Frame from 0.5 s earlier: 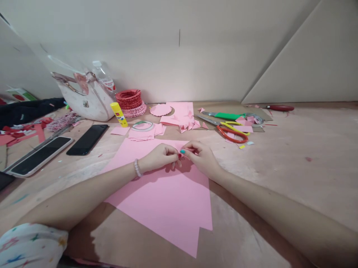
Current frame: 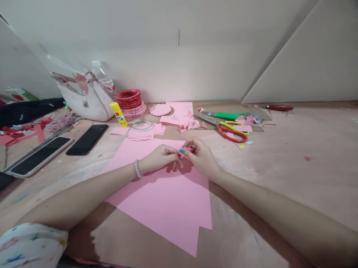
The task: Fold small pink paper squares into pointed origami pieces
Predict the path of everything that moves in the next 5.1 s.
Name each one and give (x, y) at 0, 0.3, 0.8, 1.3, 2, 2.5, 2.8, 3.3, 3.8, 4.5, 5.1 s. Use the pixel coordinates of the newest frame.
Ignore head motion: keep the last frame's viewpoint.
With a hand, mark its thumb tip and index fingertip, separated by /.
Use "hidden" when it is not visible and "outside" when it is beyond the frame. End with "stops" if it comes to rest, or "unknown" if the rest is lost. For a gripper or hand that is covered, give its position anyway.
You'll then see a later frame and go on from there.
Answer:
small folded pink paper: (181, 152) (181, 151) (183, 150) (181, 150) (184, 150) (181, 150) (182, 155) (182, 158) (180, 160) (177, 151) (176, 151)
left hand: (181, 157)/(184, 163) (182, 158)/(180, 165) (180, 156)/(179, 162) (180, 156)/(176, 162) (177, 157)/(176, 162) (175, 155)/(175, 160) (178, 151)/(171, 163) (181, 154)/(176, 163) (182, 153)/(177, 164) (177, 147)/(172, 156) (178, 146)/(173, 157)
right hand: (182, 149)/(185, 148) (182, 149)/(184, 147) (180, 150)/(180, 145) (181, 153)/(179, 145) (187, 157)/(181, 145) (187, 156)/(179, 146) (185, 149)/(185, 156) (184, 149)/(192, 157) (183, 152)/(188, 159) (184, 148)/(184, 157) (183, 149)/(181, 147)

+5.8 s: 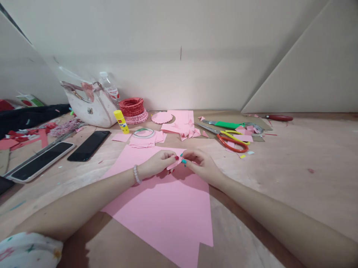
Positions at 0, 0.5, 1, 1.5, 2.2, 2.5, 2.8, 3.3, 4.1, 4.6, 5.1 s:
small folded pink paper: (176, 163) (179, 166) (180, 165) (182, 167) (181, 157) (179, 158) (181, 158) (181, 159) (181, 160) (180, 157) (178, 157)
left hand: (179, 157)/(172, 167) (183, 162)/(179, 171) (183, 162)/(178, 172) (185, 164)/(182, 174) (181, 159)/(180, 160) (183, 161)/(182, 163) (184, 160)/(180, 161) (183, 158)/(181, 160) (184, 160)/(180, 160) (183, 158)/(180, 158) (184, 157)/(182, 158)
right hand: (184, 161)/(181, 160) (185, 159)/(183, 155) (184, 158)/(181, 155) (184, 158)/(182, 154) (183, 161)/(178, 151) (183, 163)/(176, 154) (184, 158)/(179, 151) (184, 158)/(181, 156) (184, 162)/(183, 160) (184, 157)/(182, 154) (187, 158)/(185, 160)

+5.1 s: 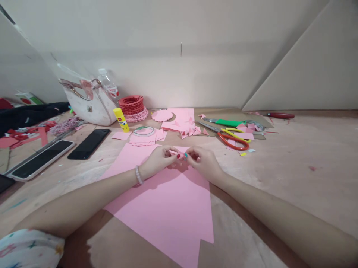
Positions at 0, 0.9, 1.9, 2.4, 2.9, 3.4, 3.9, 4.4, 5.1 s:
small folded pink paper: (178, 155) (176, 156) (179, 160) (181, 163) (181, 162) (182, 161) (182, 161) stops
left hand: (184, 155)/(182, 156) (178, 157)/(180, 159) (182, 162)/(185, 167) (186, 169)/(191, 172) (187, 168)/(191, 155) (185, 164)/(179, 141) (185, 162)/(182, 143) (185, 163)/(182, 142) (185, 163)/(184, 145)
right hand: (188, 156)/(185, 158) (186, 164)/(182, 170) (186, 159)/(180, 161) (183, 159)/(180, 159) (181, 160)/(180, 161) (183, 158)/(181, 160) (183, 157)/(180, 157) (184, 157)/(185, 159) (185, 156)/(183, 152)

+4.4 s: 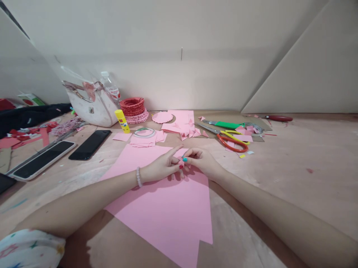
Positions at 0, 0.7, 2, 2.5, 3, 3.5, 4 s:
small pink paper square: hidden hidden (147, 139) (171, 136) (181, 146) (179, 144) (184, 155)
left hand: (184, 165)/(181, 144) (184, 164)/(184, 147) (147, 135)/(150, 133) (161, 137)/(165, 131) (174, 152)/(170, 149) (173, 153)/(173, 152) (186, 173)/(188, 180)
right hand: (183, 158)/(184, 160) (185, 157)/(183, 154) (195, 150)/(190, 143) (193, 152)/(187, 141) (186, 156)/(182, 153) (187, 153)/(192, 131) (182, 156)/(176, 156)

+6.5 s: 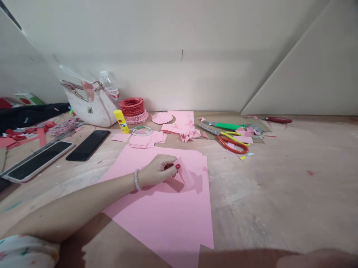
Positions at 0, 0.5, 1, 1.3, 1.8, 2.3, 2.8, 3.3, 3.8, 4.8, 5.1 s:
small pink paper square: (182, 171) (183, 172) (181, 169) (185, 174) (185, 173) (186, 172) (183, 165) (184, 165) (182, 172) (177, 158) (177, 157)

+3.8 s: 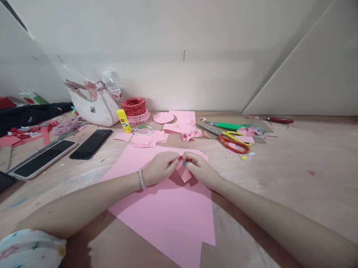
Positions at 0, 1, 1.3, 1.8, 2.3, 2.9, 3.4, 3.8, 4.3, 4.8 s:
small pink paper square: (184, 170) (180, 157) (180, 156) (182, 160) (181, 157) (180, 156) (183, 158) stops
left hand: (180, 158)/(172, 168) (180, 151)/(176, 161) (181, 152)/(180, 162) (182, 155)/(178, 162) (178, 150)/(179, 152) (178, 149)/(178, 152) (182, 155)/(187, 158) (183, 159)/(187, 164) stops
right hand: (187, 164)/(184, 166) (183, 160)/(177, 160) (184, 156)/(182, 161) (185, 157)/(182, 160) (189, 160)/(191, 164) (183, 160)/(180, 151) (185, 155)/(188, 155) stops

